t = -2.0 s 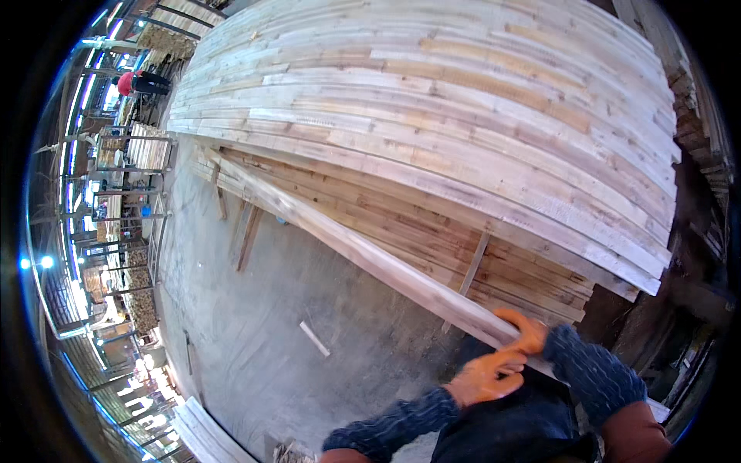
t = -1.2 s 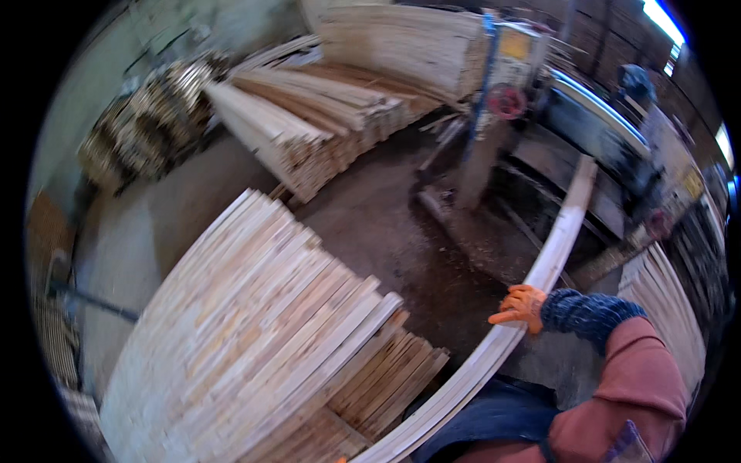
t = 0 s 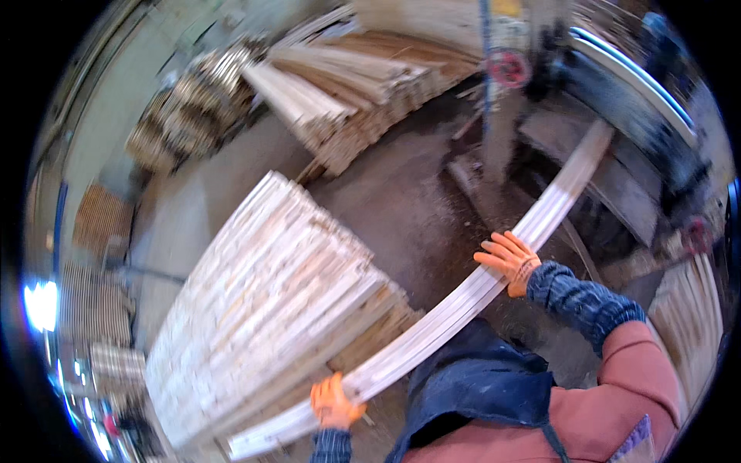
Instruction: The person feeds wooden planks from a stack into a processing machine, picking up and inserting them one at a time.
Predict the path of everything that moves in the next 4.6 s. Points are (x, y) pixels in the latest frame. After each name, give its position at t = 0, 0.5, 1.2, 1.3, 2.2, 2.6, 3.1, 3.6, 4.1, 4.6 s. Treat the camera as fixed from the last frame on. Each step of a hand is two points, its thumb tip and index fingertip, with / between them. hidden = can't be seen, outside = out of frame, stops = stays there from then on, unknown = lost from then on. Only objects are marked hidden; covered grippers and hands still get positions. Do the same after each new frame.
bundle of long pale wooden planks: (440, 324) (441, 348) (477, 328) (484, 326) (484, 326) hidden hidden hidden hidden hidden
bundle of long pale wooden planks: (296, 370) (296, 370) (296, 370) (296, 370) (327, 367) (330, 380) (315, 388) (298, 422) (285, 425) (388, 390)
left hand: (362, 402)/(339, 377) (374, 417)/(347, 388) (403, 398)/(384, 369) (376, 389)/(366, 369) (329, 361)/(335, 352) (338, 377)/(348, 364) (301, 393)/(316, 388) (356, 406)/(350, 401) (324, 416)/(312, 398) (337, 426)/(330, 404)
right hand: (511, 284)/(478, 257) (509, 309)/(466, 292) (431, 304)/(418, 283) (415, 312)/(409, 291) (418, 279)/(432, 263) (433, 296)/(441, 279) (431, 292)/(441, 289) (356, 390)/(362, 379) (375, 399)/(376, 379) (447, 373)/(415, 350)

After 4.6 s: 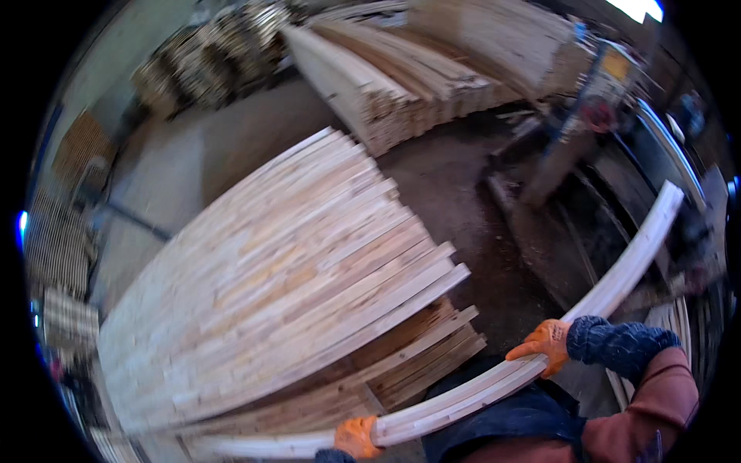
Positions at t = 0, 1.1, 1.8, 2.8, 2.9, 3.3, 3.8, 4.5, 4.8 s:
bundle of long pale wooden planks: (463, 402) (569, 298) (562, 292) (527, 346) (540, 339) (575, 315) (575, 315) hidden hidden
bundle of long pale wooden planks: (318, 366) (318, 366) (318, 366) (318, 366) (318, 366) (318, 366) (285, 375) (258, 447) (271, 450)
left hand: (383, 445)/(373, 419) (540, 357)/(536, 314) (454, 401)/(437, 372) (478, 414)/(462, 382) (492, 413)/(477, 379) (415, 411)/(397, 397) (285, 367)/(303, 368) (435, 403)/(432, 393) (408, 432)/(398, 414)
right hand: (544, 377)/(508, 356) (556, 319)/(542, 297) (576, 300)/(569, 269) (559, 288)/(544, 270) (536, 296)/(522, 277) (464, 273)/(460, 266) (464, 253)/(464, 258) (359, 433)/(342, 414) (425, 414)/(403, 399)

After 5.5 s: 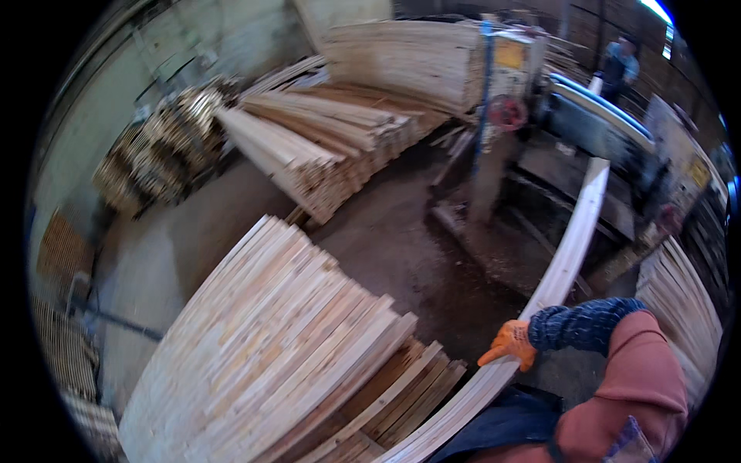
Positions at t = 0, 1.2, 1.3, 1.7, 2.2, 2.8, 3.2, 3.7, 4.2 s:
bundle of long pale wooden planks: (492, 376) (546, 280) (548, 274) (548, 296) (544, 283) (561, 265) (542, 271) (537, 214) (537, 214)
left hand: outside (476, 381)/(461, 347) (477, 379)/(463, 346) (453, 406)/(434, 376) (401, 446)/(384, 430) (480, 412)/(440, 381) (487, 386)/(454, 369) (389, 430)/(380, 431) (282, 419)/(296, 422)
right hand: (522, 366)/(478, 362) (526, 288)/(506, 265) (525, 286)/(508, 261) (497, 353)/(466, 341) (533, 291)/(508, 264) (511, 349)/(472, 341) (506, 353)/(468, 349) (465, 302)/(452, 281) (391, 307)/(404, 300)

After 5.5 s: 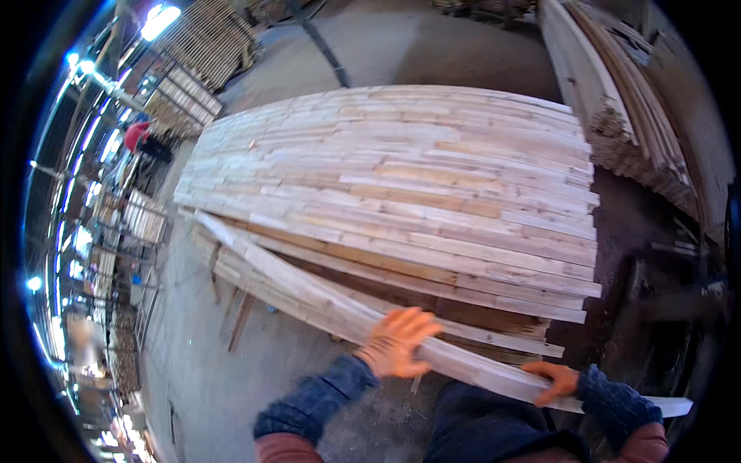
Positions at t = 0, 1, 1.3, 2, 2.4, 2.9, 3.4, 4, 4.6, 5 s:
bundle of long pale wooden planks: (359, 322) (606, 423) (544, 425) (547, 428) (572, 425) (607, 438) (650, 397) (650, 397) hidden hidden
bundle of long pale wooden planks: (397, 285) (397, 285) (397, 285) (397, 285) (397, 285) (397, 285) (429, 286) (399, 295) (343, 323) (417, 373)
left hand: (426, 368)/(434, 329) (565, 422)/(585, 387) (567, 432)/(592, 394) (553, 429)/(575, 391) (465, 416)/(481, 380) (541, 441)/(563, 402) (451, 327)/(443, 324) (409, 282)/(410, 286) (497, 410)/(503, 400) (432, 395)/(446, 367)
right hand: (536, 406)/(526, 367) (621, 418)/(638, 393) (628, 422)/(638, 396) (602, 424)/(610, 397) (631, 416)/(644, 387) (628, 378)/(633, 354) (579, 313)/(585, 308) (579, 321)/(576, 322) (424, 371)/(418, 344) (528, 427)/(521, 395)

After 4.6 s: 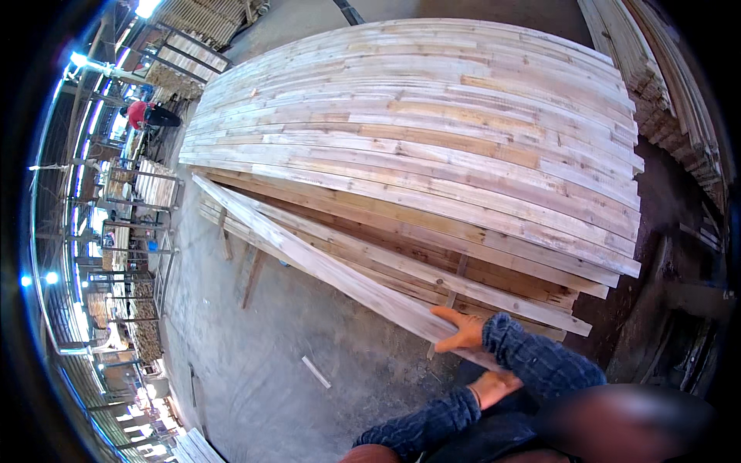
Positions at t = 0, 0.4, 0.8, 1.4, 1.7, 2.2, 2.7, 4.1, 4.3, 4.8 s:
bundle of long pale wooden planks: (353, 284) (438, 355) (551, 415) (635, 449) (611, 453) (572, 426) (561, 416) (674, 418) (674, 418) hidden
bundle of long pale wooden planks: (382, 257) (382, 257) hidden hidden hidden hidden hidden (419, 270) (421, 271) (396, 285)
left hand: (516, 389)/(523, 379) (450, 375)/(468, 343) (410, 362)/(420, 337) (561, 418)/(595, 384) (580, 433)/(611, 406) (537, 408)/(566, 375) (533, 418)/(568, 385) (458, 298)/(455, 296) (443, 275)/(446, 282) (440, 302)/(445, 303)
right hand: (442, 345)/(437, 310) (547, 417)/(543, 377) (562, 442)/(568, 403) (617, 431)/(648, 407) (613, 430)/(632, 400) (633, 422)/(654, 397) (631, 418)/(649, 391) (542, 335)/(545, 303) (529, 329)/(537, 301) (521, 350)/(529, 337)

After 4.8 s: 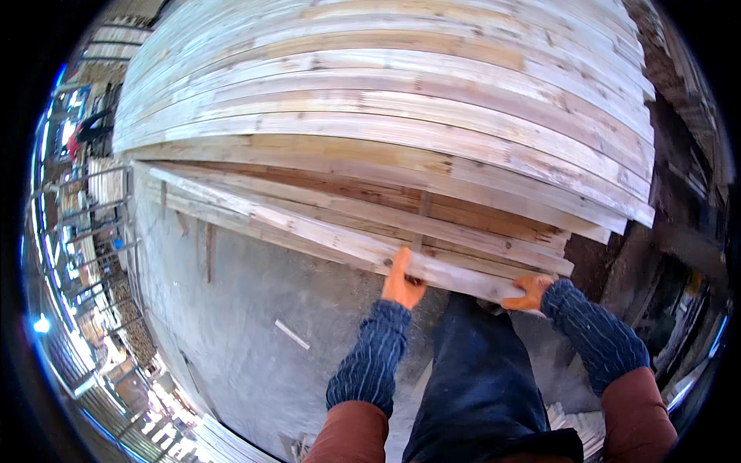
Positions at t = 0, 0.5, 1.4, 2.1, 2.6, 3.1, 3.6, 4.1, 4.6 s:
bundle of long pale wooden planks: (342, 241) (307, 248) (587, 380) (615, 368) (561, 339) (562, 346) (587, 373) (626, 396) (626, 396)
left hand: (403, 252)/(410, 252) (518, 391)/(524, 366) (425, 351)/(434, 330) (590, 405)/(629, 376) (519, 387)/(548, 359) (531, 402)/(567, 364) (543, 405)/(580, 373) (505, 357)/(494, 318) (380, 125)/(385, 134)
right hand: (509, 305)/(516, 285) (446, 338)/(434, 298) (605, 404)/(625, 370) (617, 388)/(641, 365) (646, 384)/(672, 359) (637, 394)/(653, 373) (648, 378)/(658, 352) (622, 294)/(632, 262) (639, 188)/(629, 186)

